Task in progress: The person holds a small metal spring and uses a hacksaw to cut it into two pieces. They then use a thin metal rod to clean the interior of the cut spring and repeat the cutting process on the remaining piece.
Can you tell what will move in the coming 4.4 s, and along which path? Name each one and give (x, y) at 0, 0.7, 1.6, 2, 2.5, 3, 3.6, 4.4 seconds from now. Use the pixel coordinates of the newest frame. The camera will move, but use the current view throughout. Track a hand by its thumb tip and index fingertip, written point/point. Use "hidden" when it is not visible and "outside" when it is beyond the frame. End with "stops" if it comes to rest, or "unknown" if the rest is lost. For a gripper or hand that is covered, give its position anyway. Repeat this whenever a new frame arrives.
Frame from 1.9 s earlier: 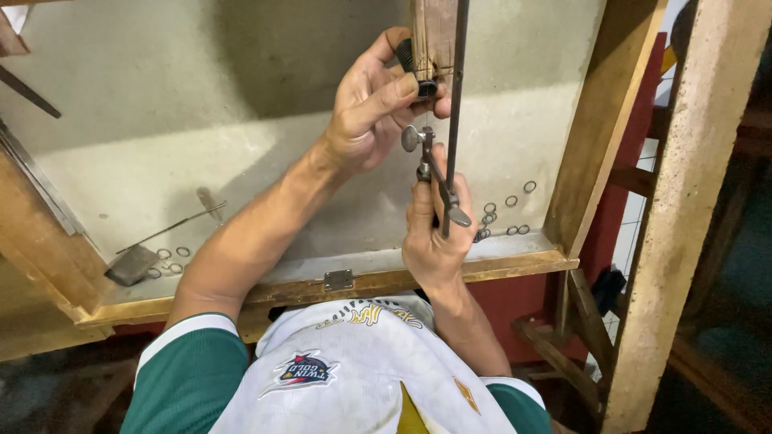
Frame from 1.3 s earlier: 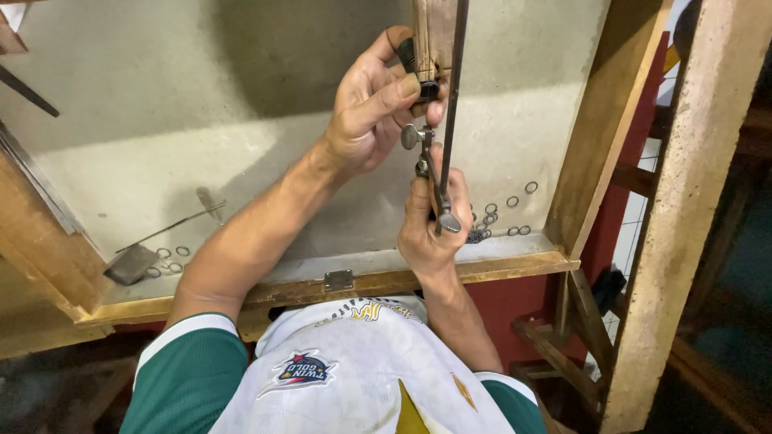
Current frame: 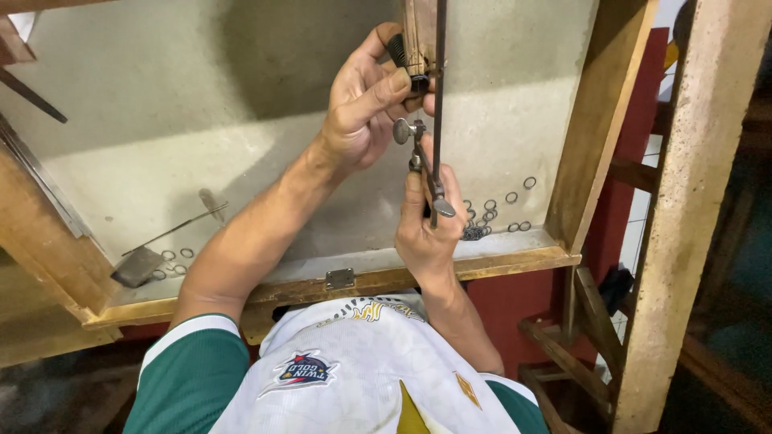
jeweler's hacksaw with black handle: (437, 123) (444, 149) (440, 146) (442, 111) (437, 133) (438, 155) (438, 110) (435, 106)
left hand: (408, 80)/(407, 50) (408, 80)/(410, 43) (407, 80)/(407, 44) (405, 73)/(410, 33) (405, 75)/(407, 29) (404, 76)/(407, 30) (404, 73)/(408, 29) (405, 72)/(413, 25)
right hand: (416, 176)/(430, 142) (419, 206)/(433, 174) (414, 199)/(432, 168) (415, 174)/(427, 138) (415, 188)/(429, 152) (414, 201)/(428, 170) (412, 169)/(425, 132) (410, 165)/(419, 132)

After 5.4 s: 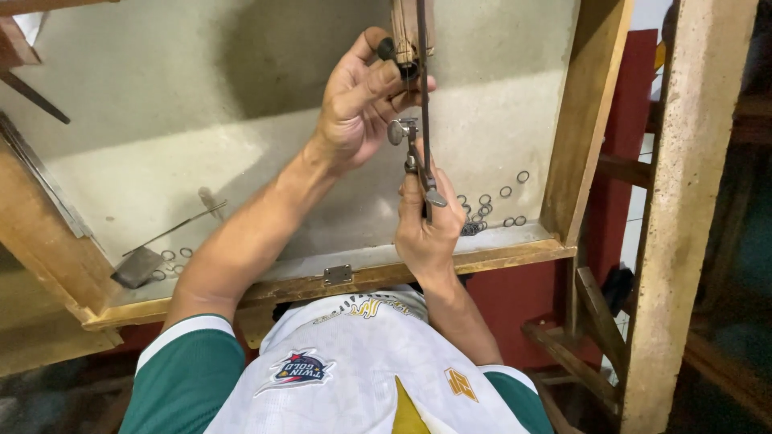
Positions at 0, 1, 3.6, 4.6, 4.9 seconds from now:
jeweler's hacksaw with black handle: (426, 123) (443, 147) (544, 181) stops
small dark metal spring: (399, 63) (400, 68) (409, 61) (411, 160) (408, 163)
left hand: (395, 73)/(388, 50) (379, 133)/(369, 96) unknown
right hand: (411, 181)/(422, 149) (415, 202)/(422, 170) (390, 66)/(416, 66) (413, 170)/(418, 143) (408, 175)/(413, 151)

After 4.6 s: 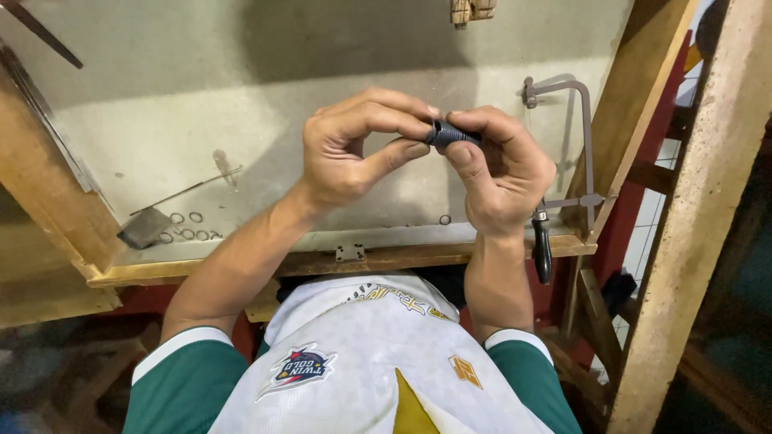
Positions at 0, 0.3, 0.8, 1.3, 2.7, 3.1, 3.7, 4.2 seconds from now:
small dark metal spring: (454, 136) (450, 140) (444, 143) (443, 144) (434, 144) (422, 142) (432, 165) (436, 202)
left hand: (427, 147)/(423, 134) (426, 153)/(423, 141) (424, 153)/(420, 142) (420, 150)/(419, 144) (417, 158)/(409, 149) (404, 157)/(399, 148) (412, 185)/(404, 179) (404, 206)/(404, 202)
right hand: (457, 147)/(463, 119) (451, 151)/(457, 127) (445, 155)/(449, 129) (443, 155)/(447, 129) (454, 143)/(454, 95) outside outside (668, 91)/(655, 38)

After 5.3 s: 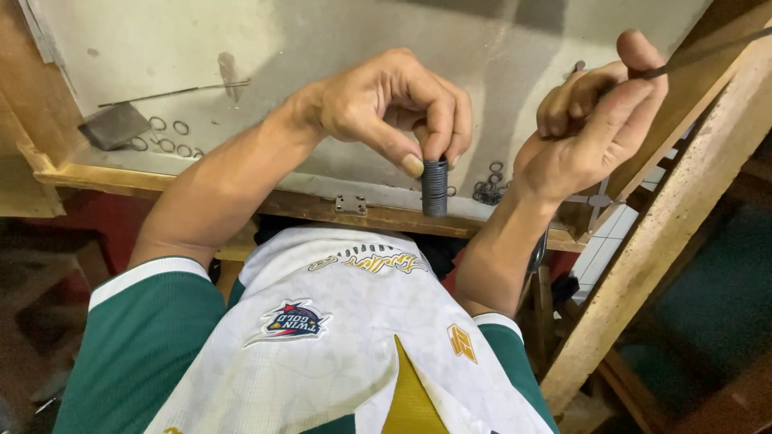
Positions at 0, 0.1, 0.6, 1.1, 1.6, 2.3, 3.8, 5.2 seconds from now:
small dark metal spring: (434, 187) (451, 147) (484, 92) (484, 101) (485, 78) (484, 64) (488, 62) (452, 139)
thin metal needle file: (694, 58) (688, 62) (670, 192) (630, 202) (577, 220) (542, 217) (567, 215) (484, 205)
left hand: (421, 172)/(425, 159) (433, 136)/(439, 123) (449, 105)/(448, 96) (442, 126)/(446, 114) (456, 91)/(448, 81) (456, 75)/(448, 65) (462, 75)/(458, 66) (432, 129)/(434, 118)
right hand: (643, 90)/(628, 44) (646, 107)/(625, 59) (610, 172)/(616, 158) (606, 186)/(590, 147) (524, 146)/(534, 140) (481, 114)/(499, 117) (484, 105)/(497, 103) (441, 143)/(479, 137)

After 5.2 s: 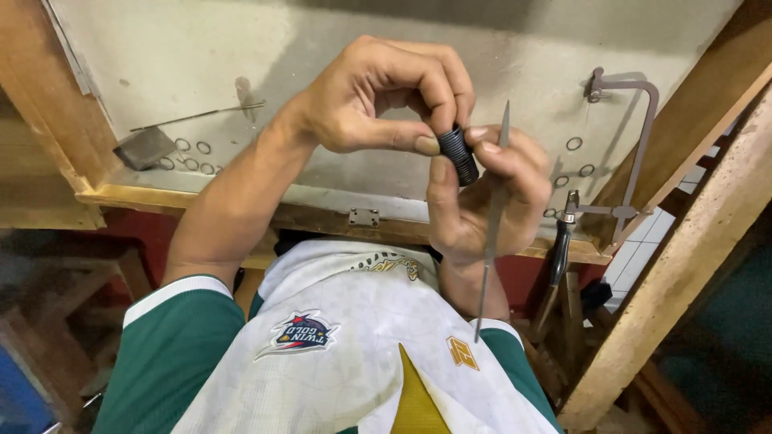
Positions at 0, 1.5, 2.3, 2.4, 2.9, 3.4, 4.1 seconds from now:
small dark metal spring: (458, 156) (442, 176) (465, 146) (455, 149) (442, 154) (418, 167) (430, 160)
thin metal needle file: (492, 223) (470, 238) (501, 204) (488, 209) (467, 212) (433, 228) (452, 221)
left hand: (438, 147)/(441, 135) (425, 165)/(427, 156) (455, 142)/(452, 134) (446, 145)/(447, 136) (431, 149)/(439, 138) (405, 153)/(414, 147) (415, 147)/(426, 142)
right hand: (447, 160)/(486, 154) (429, 180)/(473, 182) (459, 149)/(498, 140) (449, 154)/(486, 144) (437, 154)/(474, 143) (408, 165)/(450, 165) (421, 160)/(462, 156)

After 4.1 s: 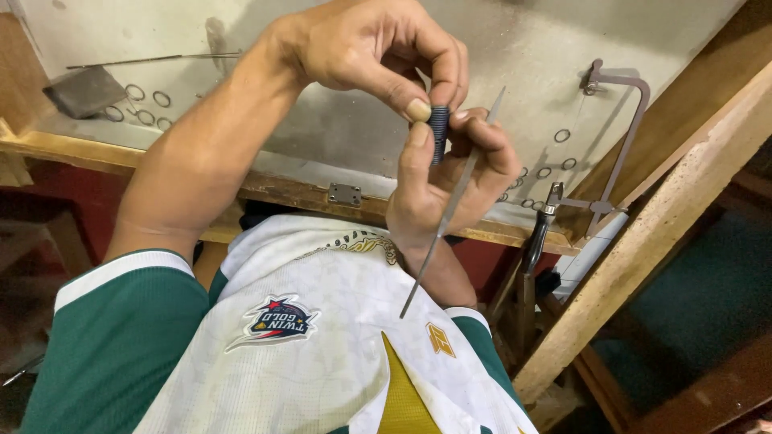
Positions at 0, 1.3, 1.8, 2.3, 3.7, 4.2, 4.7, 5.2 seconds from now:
small dark metal spring: (437, 134) (517, 127) (546, 138) (531, 126) (519, 42) (569, 8) outside outside
thin metal needle file: (454, 203) (525, 216) (562, 228) (563, 219) hidden hidden hidden hidden
right hand: (426, 134)/(472, 133) (508, 137)/(560, 149) (541, 157)/(590, 166) (531, 143)/(584, 152) (741, 61)/(741, 60) (573, 207)/(591, 207) outside/(616, 10) outside

